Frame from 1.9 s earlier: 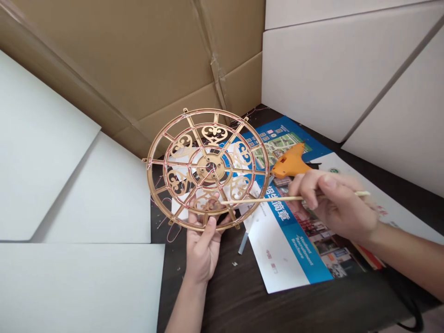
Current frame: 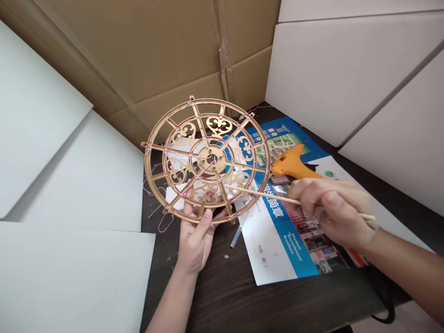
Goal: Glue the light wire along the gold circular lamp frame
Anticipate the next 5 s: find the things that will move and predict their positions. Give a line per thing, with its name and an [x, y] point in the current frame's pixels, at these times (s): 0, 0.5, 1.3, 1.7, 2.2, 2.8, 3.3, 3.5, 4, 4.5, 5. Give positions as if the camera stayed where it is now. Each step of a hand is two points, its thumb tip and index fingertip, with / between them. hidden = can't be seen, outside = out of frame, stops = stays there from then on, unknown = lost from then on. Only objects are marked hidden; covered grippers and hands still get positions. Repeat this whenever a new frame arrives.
gold circular lamp frame with light wire: [210, 161] [211, 161] [211, 160] [213, 160] [212, 161] [213, 160] [211, 161] [211, 161] [210, 165] [206, 168] [203, 170]
thin wooden stick: [298, 202] [301, 200] [295, 202] [295, 215] [305, 210] [297, 212] [305, 195] [306, 149] [264, 155] [246, 145] [241, 143]
right hand: [321, 192]/[311, 218] [330, 187]/[312, 215] [319, 198]/[304, 218] [318, 214]/[307, 233] [332, 193]/[319, 226] [316, 203]/[310, 228] [366, 201]/[315, 214] [298, 215]/[281, 205] [230, 189]/[227, 191] [221, 188]/[236, 193] [219, 187]/[234, 191]

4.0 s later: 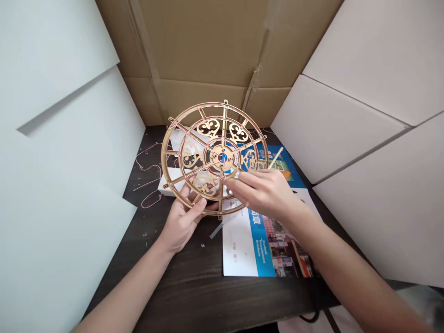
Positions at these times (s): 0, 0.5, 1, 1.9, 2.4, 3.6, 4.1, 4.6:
gold circular lamp frame with light wire: [221, 158] [218, 159] [216, 160] [214, 154] [209, 150] [208, 152] stops
thin wooden stick: [271, 165] [261, 153] [257, 149] [282, 179] [282, 189] [255, 189] [250, 194] [245, 184]
left hand: [208, 196]/[197, 169] [207, 196]/[199, 169] [205, 198]/[198, 169] [202, 194]/[188, 167] [202, 192]/[186, 165] [203, 194]/[189, 168] [202, 194]/[187, 167] [202, 194]/[186, 166]
right hand: [234, 183]/[230, 185] [227, 180]/[235, 189] [224, 179]/[235, 187] [249, 187]/[243, 187] [340, 225]/[305, 231] [298, 174]/[269, 195] [275, 188]/[263, 192] [274, 163]/[258, 186]

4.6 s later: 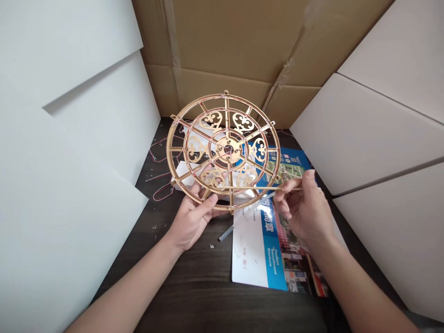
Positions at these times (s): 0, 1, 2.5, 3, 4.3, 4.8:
thin wooden stick: [267, 189] [268, 194] [268, 197] [275, 227] [281, 203] [285, 211]
left hand: [219, 194]/[203, 162] [218, 193]/[202, 162] [222, 196]/[206, 163] [227, 199]/[208, 164] [228, 203]/[210, 165] [232, 210]/[213, 165]
right hand: [306, 169]/[283, 193] [295, 182]/[287, 188] [304, 186]/[281, 201] [321, 248]/[275, 241] [338, 197]/[295, 218] [331, 193]/[299, 223]

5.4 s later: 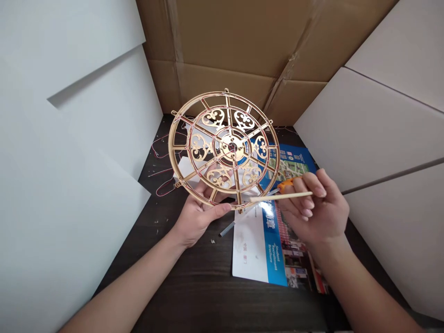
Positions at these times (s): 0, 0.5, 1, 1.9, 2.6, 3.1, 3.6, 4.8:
thin wooden stick: [286, 196] [279, 200] [274, 201] [351, 264] [289, 205] [270, 207] [281, 244] [254, 227]
left hand: [233, 205]/[213, 159] [235, 209]/[214, 157] [236, 211]/[216, 157] [237, 208]/[214, 157] [236, 210]/[215, 158] [238, 214]/[216, 159] [237, 211]/[214, 156] [238, 210]/[225, 167]
right hand: [316, 167]/[317, 198] [328, 170]/[314, 207] [310, 174]/[295, 207] [355, 174]/[358, 230] [332, 181]/[305, 218] [315, 173]/[304, 211] [320, 177]/[319, 223] [293, 260]/[261, 247]

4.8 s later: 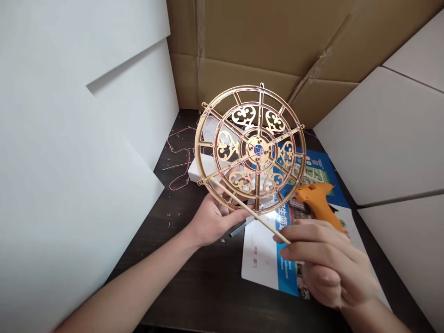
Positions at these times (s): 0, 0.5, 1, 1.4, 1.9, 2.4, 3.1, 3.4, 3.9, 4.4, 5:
thin wooden stick: [276, 232] [257, 243] [259, 241] [264, 244] [256, 236] [263, 208] [261, 224] [264, 218] [294, 195] [276, 221] [276, 219]
left hand: [257, 212]/[243, 166] [256, 211]/[239, 163] [255, 209]/[238, 162] [255, 209]/[241, 164] [256, 208]/[241, 161] [253, 209]/[246, 166] [253, 207]/[238, 162] [252, 205]/[234, 157] [250, 204]/[233, 157] [251, 204]/[234, 159] [252, 204]/[239, 160]
right hand: [325, 274]/[282, 254] [286, 287]/[264, 263] [278, 290]/[266, 262] [293, 297]/[270, 265] [274, 273]/[260, 252] [280, 238]/[270, 227] [288, 247]/[270, 240] [294, 243]/[274, 236] [316, 226]/[299, 221] [308, 236]/[287, 237] [311, 230]/[289, 235]

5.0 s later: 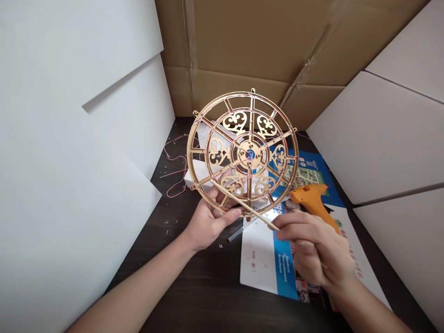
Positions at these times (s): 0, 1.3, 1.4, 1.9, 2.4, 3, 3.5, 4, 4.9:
gold circular lamp frame with light wire: [248, 154] [250, 156] [249, 156] [250, 158] [251, 159] [251, 159] [259, 163] [246, 162] [247, 161]
thin wooden stick: [267, 223] [261, 222] [260, 223] [267, 207] [277, 205] [301, 183] [264, 168] [228, 178] [264, 144]
left hand: [245, 209]/[232, 166] [247, 212]/[235, 170] [247, 211]/[237, 171] [245, 213]/[241, 178] [245, 213]/[236, 170] [247, 214]/[236, 169] [252, 222]/[251, 187] [255, 232]/[237, 214] [251, 224]/[244, 183]
right hand: [300, 232]/[280, 238] [306, 211]/[282, 234] [310, 207]/[287, 235] [301, 207]/[284, 220] [301, 205]/[291, 208] [362, 218]/[307, 216] [250, 208]/[252, 207] [223, 199]/[219, 209] [257, 184]/[250, 195]

